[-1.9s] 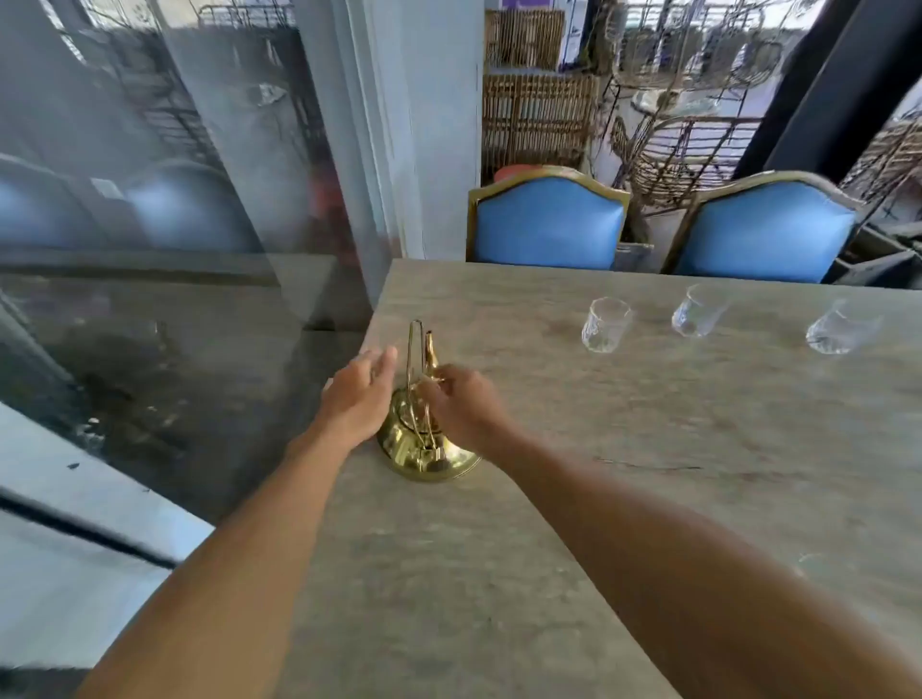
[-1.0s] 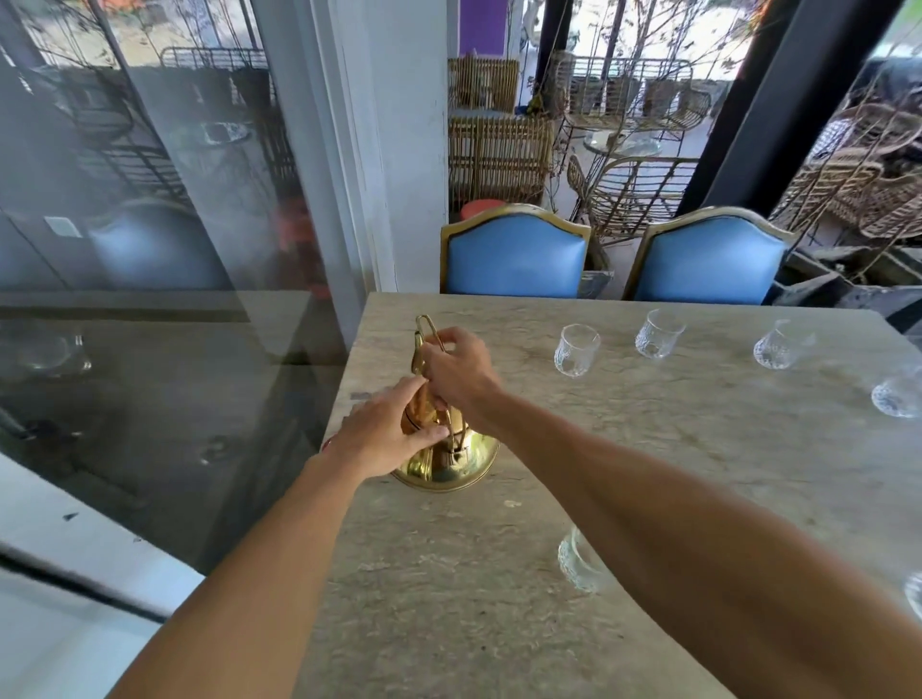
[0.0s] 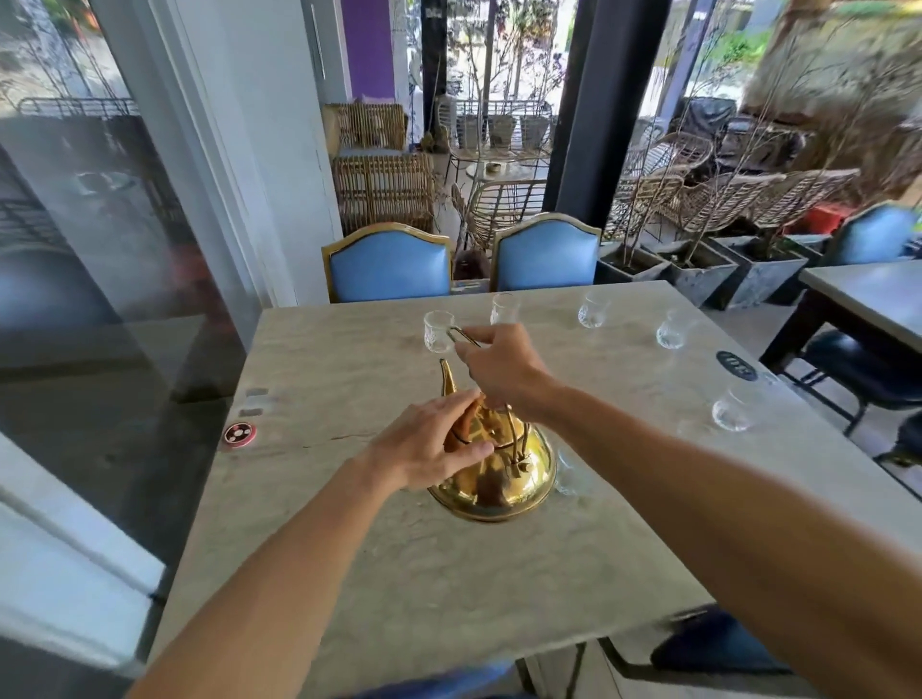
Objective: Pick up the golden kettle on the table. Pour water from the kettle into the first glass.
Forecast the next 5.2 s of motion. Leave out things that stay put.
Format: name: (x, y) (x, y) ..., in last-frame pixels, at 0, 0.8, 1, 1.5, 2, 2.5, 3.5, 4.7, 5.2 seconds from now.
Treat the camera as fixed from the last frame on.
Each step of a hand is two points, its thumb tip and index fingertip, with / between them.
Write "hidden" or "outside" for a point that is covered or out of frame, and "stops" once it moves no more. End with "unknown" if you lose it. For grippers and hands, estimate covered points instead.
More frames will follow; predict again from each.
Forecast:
golden kettle: (494, 461) (495, 519) (499, 525) (508, 533) stops
left hand: (494, 446)/(476, 401) (496, 504)/(481, 462) (496, 510)/(481, 469) (500, 512)/(483, 466) (497, 502)/(482, 464) (495, 497)/(491, 472) (494, 497)/(494, 479) (495, 495)/(495, 483) (501, 497)/(494, 475)
right hand: (463, 343)/(457, 343) (459, 415)/(457, 418) (462, 420)/(453, 422) (469, 431)/(462, 429) stops

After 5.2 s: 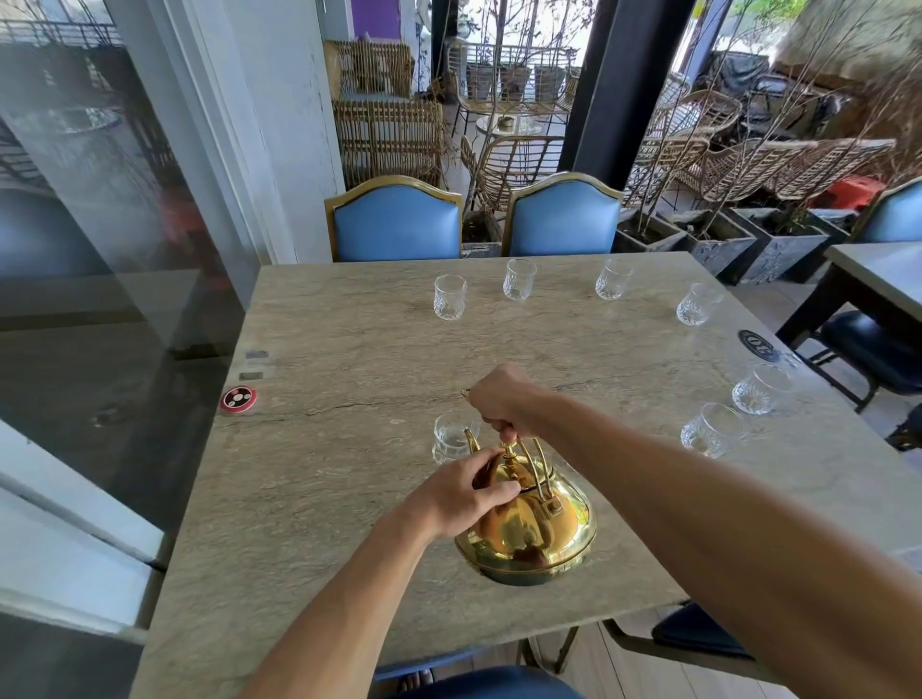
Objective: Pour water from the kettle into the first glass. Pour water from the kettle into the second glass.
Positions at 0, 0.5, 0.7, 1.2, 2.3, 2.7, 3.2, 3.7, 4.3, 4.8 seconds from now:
golden kettle: (523, 519) (528, 504) (536, 485) (547, 375) (524, 300) stops
left hand: (522, 481)/(511, 456) (535, 481)/(512, 429) (556, 507)/(514, 408) (528, 451)/(528, 288) (531, 273)/(500, 265) (515, 278)/(496, 270) (507, 272)/(499, 275) (508, 266)/(503, 273) stops
right hand: (487, 404)/(481, 407) (502, 386)/(487, 384) (511, 365)/(500, 363) (520, 244)/(513, 248) (488, 226)/(478, 228) (474, 235)/(469, 245) (472, 238)/(472, 238) stops

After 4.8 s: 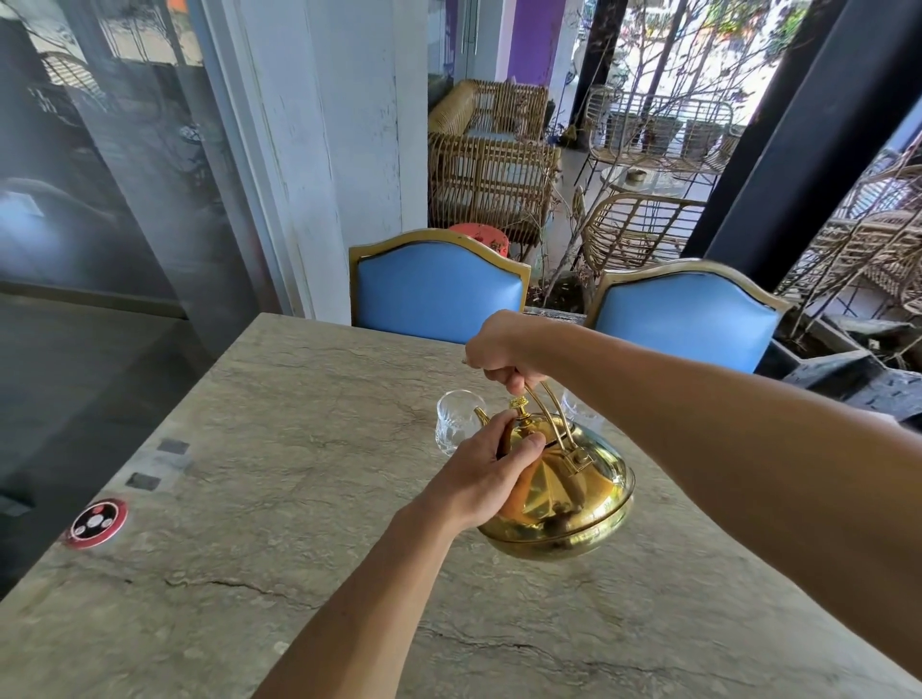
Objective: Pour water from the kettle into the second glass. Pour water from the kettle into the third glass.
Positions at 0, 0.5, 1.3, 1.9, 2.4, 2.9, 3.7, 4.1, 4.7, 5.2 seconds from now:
golden kettle: (553, 487) (552, 489) (562, 490) (555, 490) (560, 499) (676, 588) hidden hidden hidden outside
left hand: (540, 427)/(534, 417) (534, 428)/(523, 412) (544, 427)/(534, 414) (547, 435)/(535, 423) (570, 451)/(552, 413) (707, 532)/(647, 438) unknown
right hand: (483, 357)/(484, 366) (480, 360)/(479, 369) (489, 357)/(486, 369) (500, 355)/(499, 362) (521, 347)/(513, 360) (640, 339)/(622, 341) unknown

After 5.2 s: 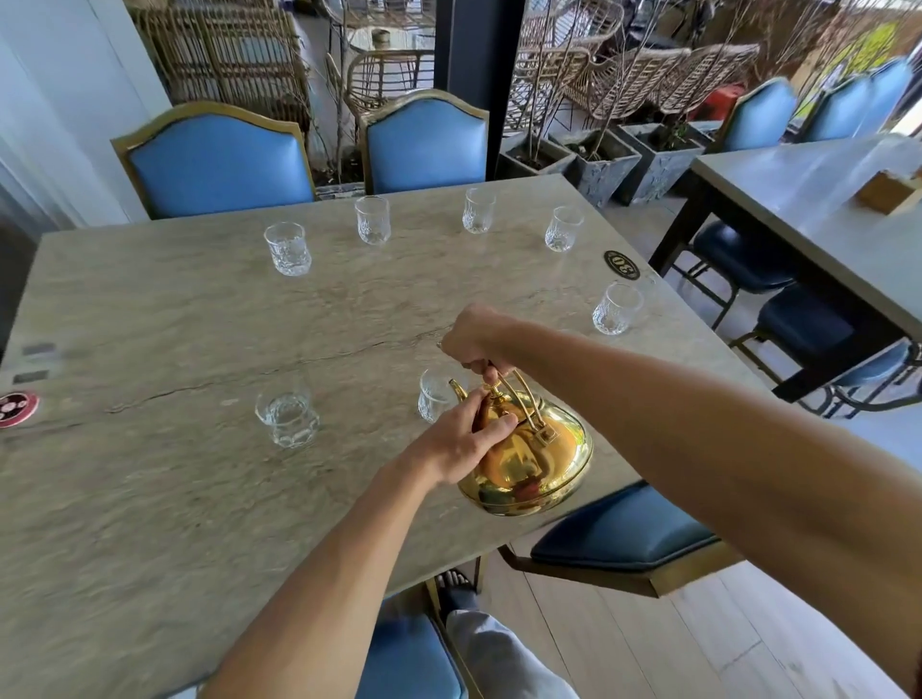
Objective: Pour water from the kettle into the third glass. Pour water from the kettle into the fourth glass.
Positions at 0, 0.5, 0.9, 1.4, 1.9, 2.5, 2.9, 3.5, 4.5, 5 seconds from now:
golden kettle: (524, 453) (528, 454) (532, 454) (532, 453) (534, 453) (530, 452) (530, 454) (533, 432) (462, 240) (452, 206)
left hand: (521, 413)/(508, 410) (524, 413)/(510, 417) (525, 410)/(514, 417) (527, 408)/(514, 413) (529, 407)/(517, 413) (528, 408)/(513, 410) (524, 416)/(514, 407) (538, 498)/(515, 353) (482, 235)/(442, 190) (455, 254)/(420, 167)
right hand: (463, 348)/(460, 364) (463, 348)/(463, 362) (464, 347)/(463, 363) (465, 345)/(464, 361) (468, 345)/(466, 361) (470, 342)/(468, 356) (482, 333)/(482, 348) (494, 294)/(485, 295) (422, 136)/(415, 142) (399, 133)/(392, 144)

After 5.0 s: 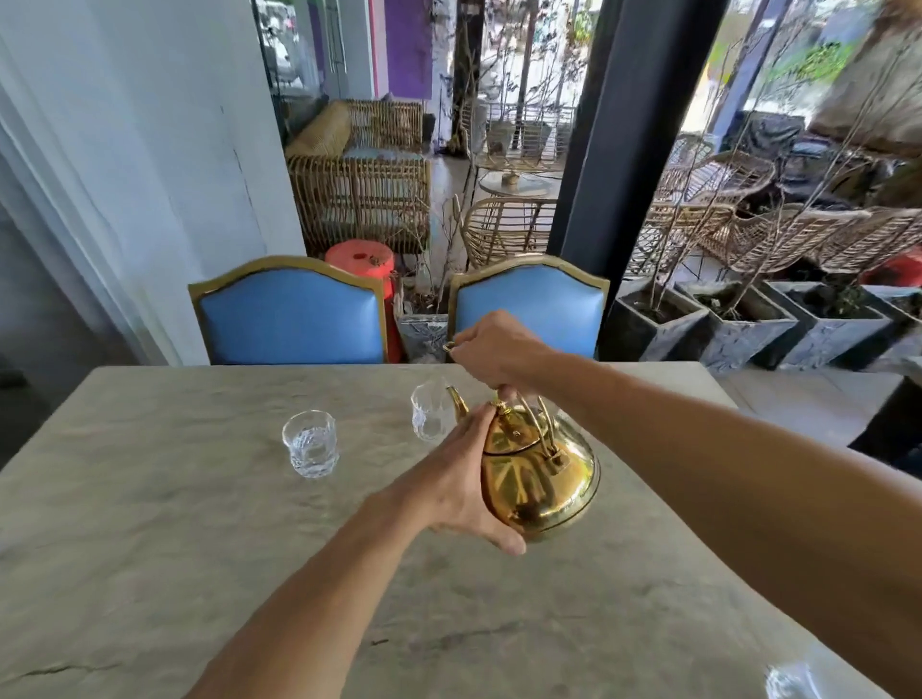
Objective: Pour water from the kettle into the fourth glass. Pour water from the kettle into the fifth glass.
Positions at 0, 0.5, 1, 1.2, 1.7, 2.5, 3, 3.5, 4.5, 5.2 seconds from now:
golden kettle: (532, 466) (525, 439) (521, 439) (522, 438) (523, 439) (523, 438) (522, 437) (525, 439) (523, 437) (567, 479)
left hand: (523, 549)/(495, 388) (521, 505)/(500, 378) (520, 496)/(501, 393) (519, 494)/(503, 397) (521, 492)/(506, 400) (519, 490)/(504, 396) (520, 487)/(505, 397) (520, 485)/(507, 397) (519, 496)/(506, 397) (547, 575)/(549, 393)
right hand: (469, 351)/(460, 357) (471, 347)/(464, 361) (457, 347)/(454, 356) (456, 348)/(452, 357) (455, 348)/(451, 358) (453, 346)/(453, 357) (453, 347)/(452, 358) (450, 349)/(451, 360) (465, 342)/(463, 354) (522, 324)/(517, 331)

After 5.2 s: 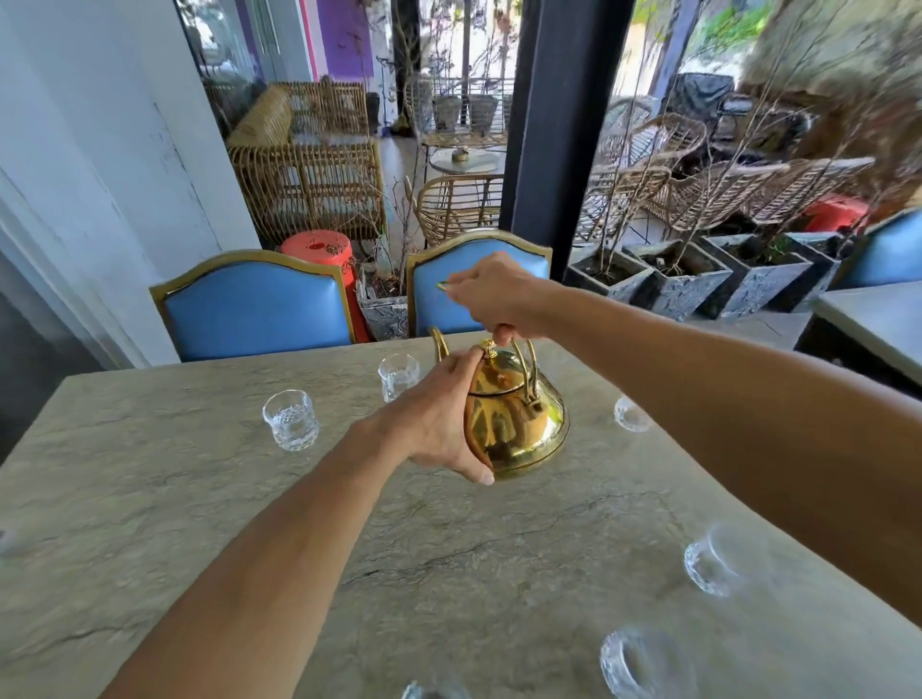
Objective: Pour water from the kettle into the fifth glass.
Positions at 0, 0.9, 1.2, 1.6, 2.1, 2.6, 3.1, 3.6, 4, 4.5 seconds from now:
golden kettle: (507, 411) outside outside outside outside outside outside outside outside outside
left hand: (496, 486)/(489, 346) outside/(848, 692) outside outside outside outside outside outside outside outside
right hand: (457, 288)/(457, 296) (847, 611)/(786, 563) outside/(875, 652) outside/(849, 685) (778, 671)/outside (745, 645)/(785, 694) (740, 648)/(777, 691) (741, 649)/(780, 697) (744, 649)/(775, 690) (740, 639)/(776, 684)

